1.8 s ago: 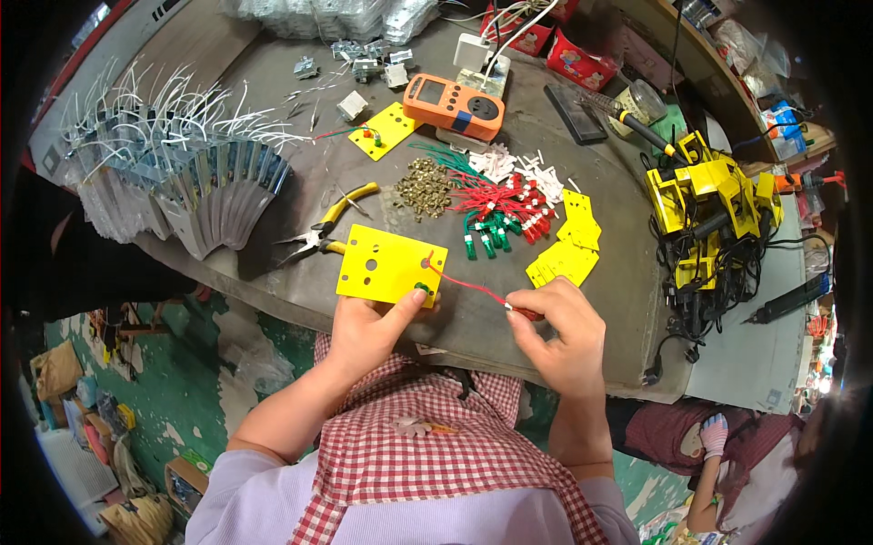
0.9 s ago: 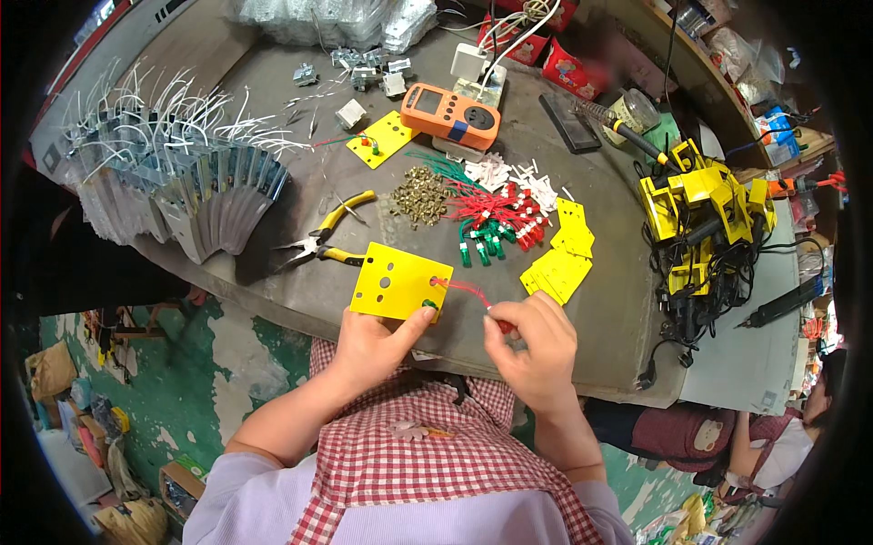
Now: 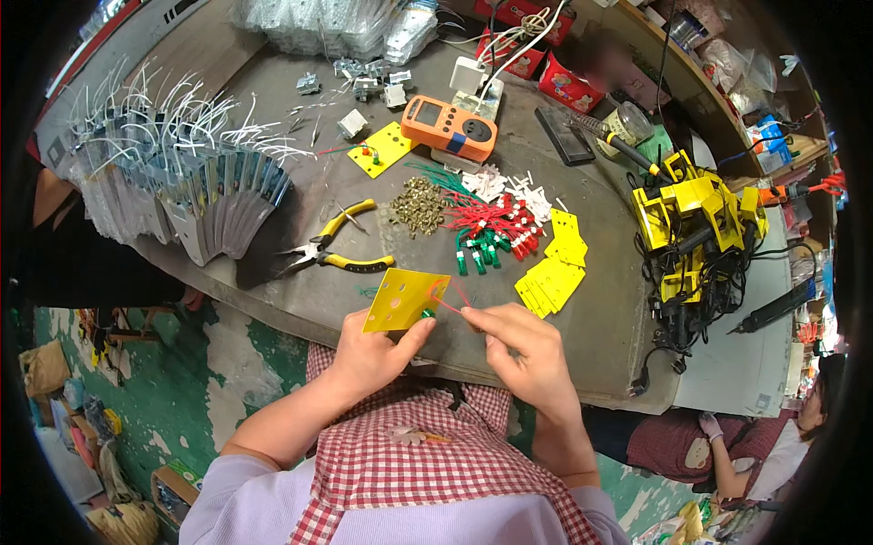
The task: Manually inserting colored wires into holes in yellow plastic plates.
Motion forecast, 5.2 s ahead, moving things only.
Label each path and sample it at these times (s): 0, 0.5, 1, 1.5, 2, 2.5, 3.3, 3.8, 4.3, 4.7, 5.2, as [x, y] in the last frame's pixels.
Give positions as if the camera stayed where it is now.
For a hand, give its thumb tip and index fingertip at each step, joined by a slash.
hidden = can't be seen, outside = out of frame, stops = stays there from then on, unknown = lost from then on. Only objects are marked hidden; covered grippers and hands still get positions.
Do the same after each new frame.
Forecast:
yellow plastic plate with holes: [405, 300] [403, 292] [399, 292] [392, 294] [401, 291] [410, 298] [450, 315] [466, 304] [455, 353] [424, 269] [316, 143]
red wired indicator light: [472, 313] [450, 305] [445, 306] [483, 323] [471, 325] [450, 314] [446, 320] [444, 324] [390, 262] [345, 210] [296, 150]
left hand: [429, 325]/[423, 302] [425, 318]/[423, 297] [412, 304]/[424, 292] [410, 307]/[414, 292] [420, 312]/[429, 298] [436, 334]/[437, 319] [441, 356]/[438, 306] [431, 348]/[421, 339] [404, 382]/[390, 373] [339, 416]/[316, 410] [330, 392]/[336, 368]
right hand: [487, 338]/[472, 305] [462, 320]/[455, 297] [454, 317]/[457, 309] [469, 313]/[478, 311] [450, 341]/[455, 312] [448, 326]/[462, 312] [478, 327]/[482, 317] [482, 311]/[489, 281] [436, 383]/[417, 363] [413, 336]/[418, 337] [537, 228]/[562, 216]

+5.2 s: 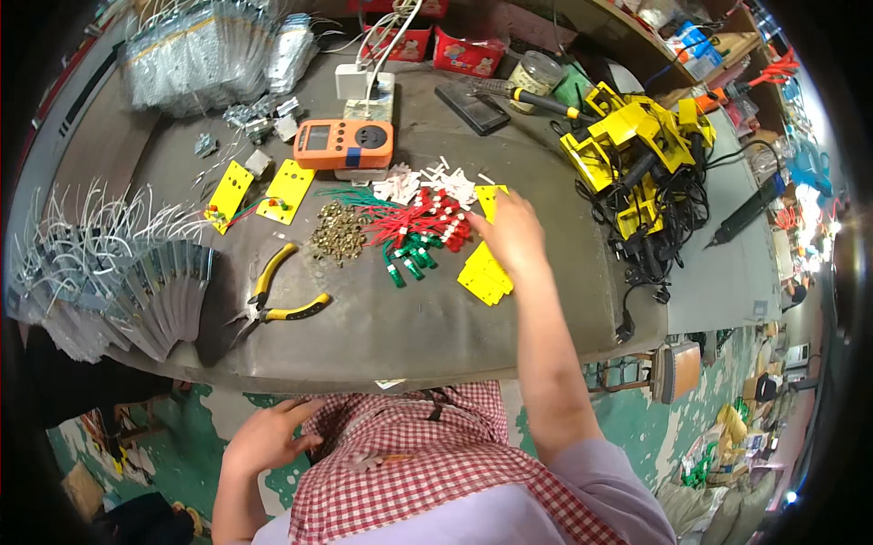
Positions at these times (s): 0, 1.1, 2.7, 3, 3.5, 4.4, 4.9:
yellow plastic plate with holes: [492, 203] [423, 272] [359, 311] [349, 307] [365, 312] [359, 296] [353, 299]
green wired indicator light: hidden hidden [409, 338] [380, 331] [388, 341] [382, 320] [375, 319]
red wired indicator light: hidden hidden hidden hidden hidden [504, 285] [486, 300]
left hand: [320, 435]/[317, 411] [391, 338]/[398, 317] [352, 337]/[348, 318] [345, 332]/[351, 320] [370, 346]/[362, 308] [365, 317]/[365, 301] [355, 317]/[356, 300]
right hand: [469, 212]/[492, 191] [478, 273]/[475, 259] [398, 344]/[395, 330] [381, 347]/[385, 332] [379, 358]/[396, 315] [471, 284]/[473, 274] [456, 298]/[457, 290]

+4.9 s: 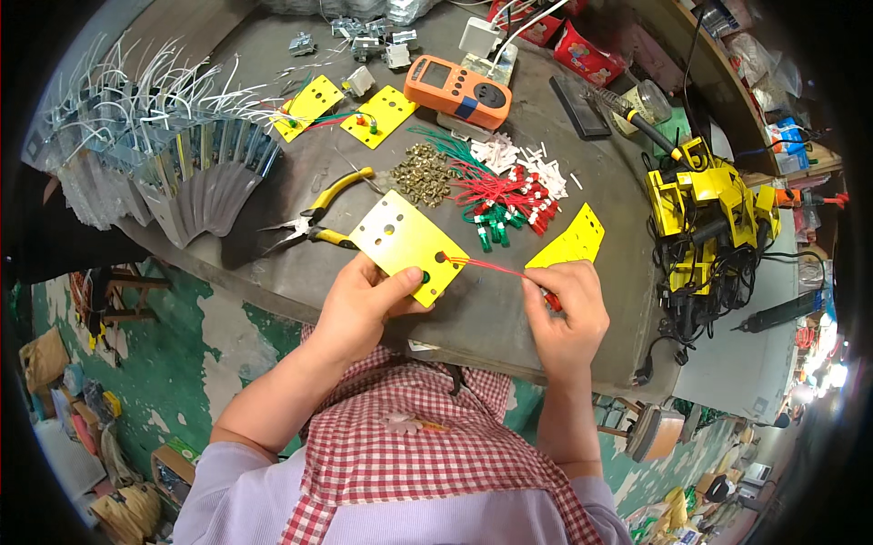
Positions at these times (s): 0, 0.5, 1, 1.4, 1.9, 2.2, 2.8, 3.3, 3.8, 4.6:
yellow plastic plate with holes: [408, 248] [422, 262] [424, 264] [465, 346] [469, 354] [471, 367] [308, 114] stops
green wired indicator light: [423, 277] hidden hidden hidden [451, 343] [398, 258] [305, 98] stops
red wired indicator light: [548, 296] [458, 277] [462, 282] [472, 296] [413, 216] [378, 170] [320, 96] stops
yellow plastic plate with holes: [576, 238] [576, 238] [576, 238] [576, 238] [576, 238] [576, 238] [569, 252] [452, 255] [421, 259] [427, 263]
green wired indicator light: hidden hidden hidden hidden hidden hidden hidden hidden [512, 251] [542, 245]
left hand: [417, 266]/[419, 250] [436, 297]/[425, 257] [434, 301]/[436, 282] [440, 348]/[488, 325] [446, 332]/[452, 299] [390, 399]/[362, 384] [323, 378]/[324, 355] [447, 277]/[456, 269] [418, 277]/[426, 260] [409, 280]/[432, 265]
right hand: [526, 283]/[534, 275] [474, 287]/[479, 271] [461, 284]/[478, 272] [470, 314]/[489, 297] [450, 324]/[447, 332] [437, 386]/[444, 370] [560, 209]/[584, 194] [446, 303]/[476, 224] [514, 256]/[519, 225] [429, 335]/[428, 313]

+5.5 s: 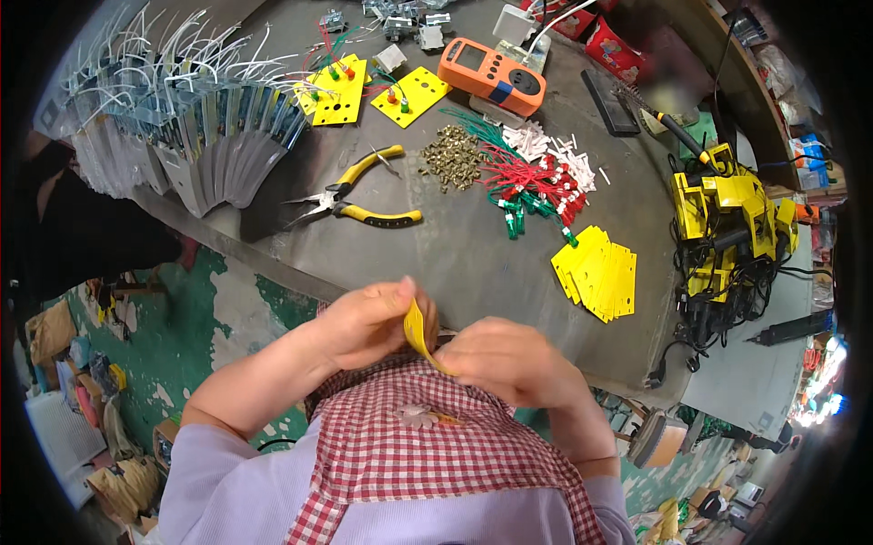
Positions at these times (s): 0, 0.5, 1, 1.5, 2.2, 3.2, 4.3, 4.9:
yellow plastic plate with holes: [420, 334] [456, 282] [437, 244] [423, 225] [450, 244] [437, 222] [435, 228] [446, 246]
green wired indicator light: [570, 237] [570, 237] [576, 241] [537, 305] [475, 282] [451, 257] [451, 263] [455, 282]
red wired indicator light: hidden hidden hidden hidden hidden [559, 218] [561, 268] [572, 264]
left hand: [399, 267]/[413, 325] [394, 235]/[439, 251] [421, 244]/[421, 218] [411, 229]/[402, 203] [438, 268]/[430, 238] [435, 238]/[440, 231] [438, 255]/[440, 241] [443, 261]/[449, 252]
right hand: [458, 380]/[443, 356] [491, 302]/[474, 282] [569, 246]/[576, 229] [530, 310]/[530, 293] [462, 299]/[488, 291] [566, 226]/[573, 218] [569, 277]/[579, 265] [573, 273]/[587, 263]

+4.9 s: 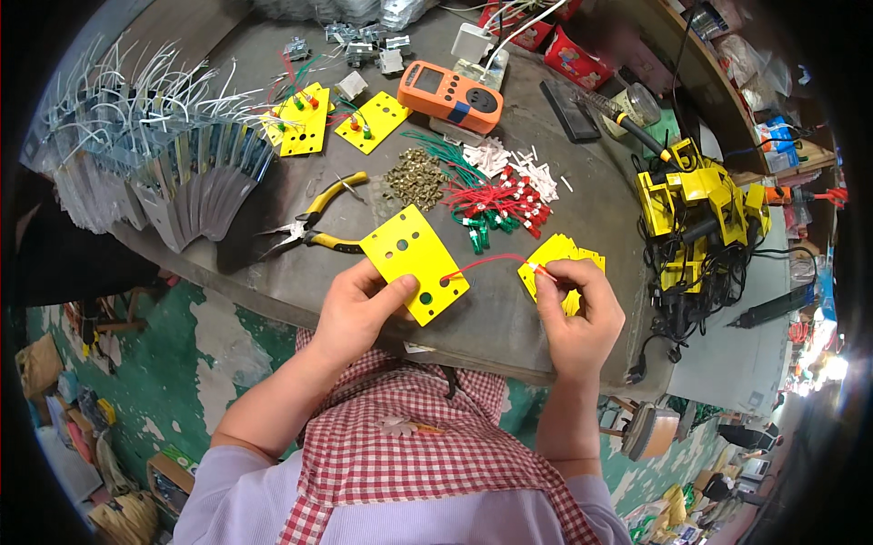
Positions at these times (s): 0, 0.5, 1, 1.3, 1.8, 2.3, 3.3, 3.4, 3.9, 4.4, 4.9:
yellow plastic plate with holes: [415, 264] [431, 280] [440, 320] [488, 397] [468, 388] [452, 252] [384, 54] stops
green wired indicator light: [426, 298] [445, 312] [453, 358] [458, 388] [434, 368] [418, 254] [390, 36] stops
red wired indicator light: [540, 271] [471, 298] [456, 302] [480, 368] [450, 357] [424, 247] [375, 39] stops
yellow plastic plate with holes: hidden hidden hidden hidden hidden hidden [621, 275] [601, 277] [390, 271] [391, 246] [378, 238]
green wired indicator light: hidden hidden hidden hidden hidden hidden hidden hidden [477, 244] [502, 311] [486, 321]
left hand: [411, 280]/[417, 270] [431, 313]/[439, 294] [439, 335]/[441, 309] [443, 368]/[469, 335] [408, 364]/[397, 351] [328, 378]/[311, 367] [423, 389]/[451, 354] [447, 370]/[462, 328] [390, 268]/[396, 249] [388, 251]/[394, 246] [383, 256]/[386, 251]
right hand: [538, 281]/[550, 270] [454, 312]/[485, 302] [456, 330]/[476, 315] [491, 385]/[498, 367] [441, 337]/[419, 342] [401, 340]/[402, 339] [621, 296]/[631, 278] [623, 284]/[627, 270] [478, 256]/[487, 241] [512, 318]/[506, 301] [491, 330]/[488, 313]

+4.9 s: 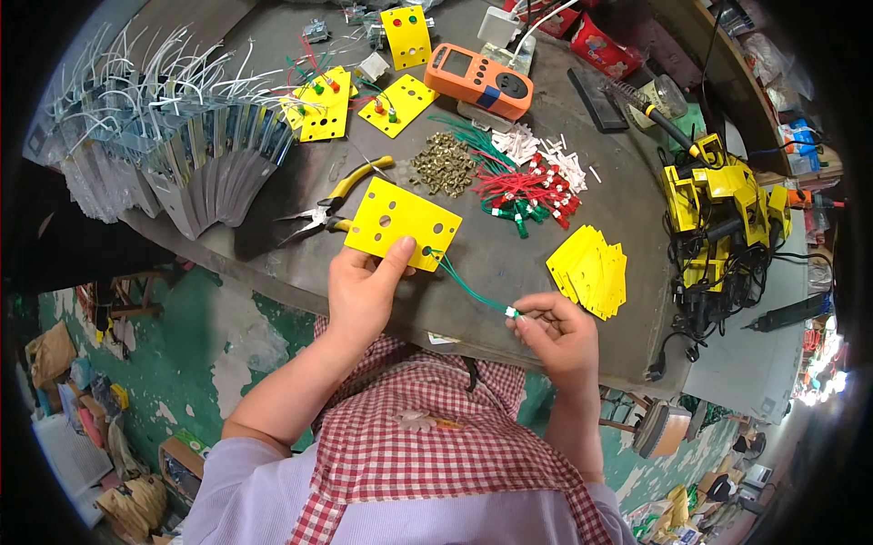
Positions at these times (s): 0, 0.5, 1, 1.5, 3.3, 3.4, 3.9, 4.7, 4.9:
yellow plastic plate with holes: [404, 225] [435, 256] [439, 286] [408, 240] [479, 300] [487, 307] [494, 274] [353, 28] [344, 51]
green wired indicator light: [513, 313] [471, 290] [458, 313] [429, 268] [497, 337] [507, 343] [474, 286] hidden hidden
red wired indicator light: hidden hidden hidden [558, 228] hidden hidden [496, 293] hidden hidden
left hand: [409, 244]/[412, 238] [435, 278]/[437, 264] [455, 327]/[456, 291] [431, 269]/[428, 244] [467, 355]/[475, 313] [468, 370]/[479, 328] [461, 320]/[469, 311] [376, 330]/[372, 331] [362, 374]/[371, 362]
right hand: [518, 323]/[516, 305] [478, 306]/[492, 291] [457, 298]/[474, 290] [560, 238]/[563, 226] [509, 309]/[519, 293] [525, 312]/[528, 295] [464, 321]/[451, 297] [327, 84]/[350, 72] [540, 205]/[543, 185]

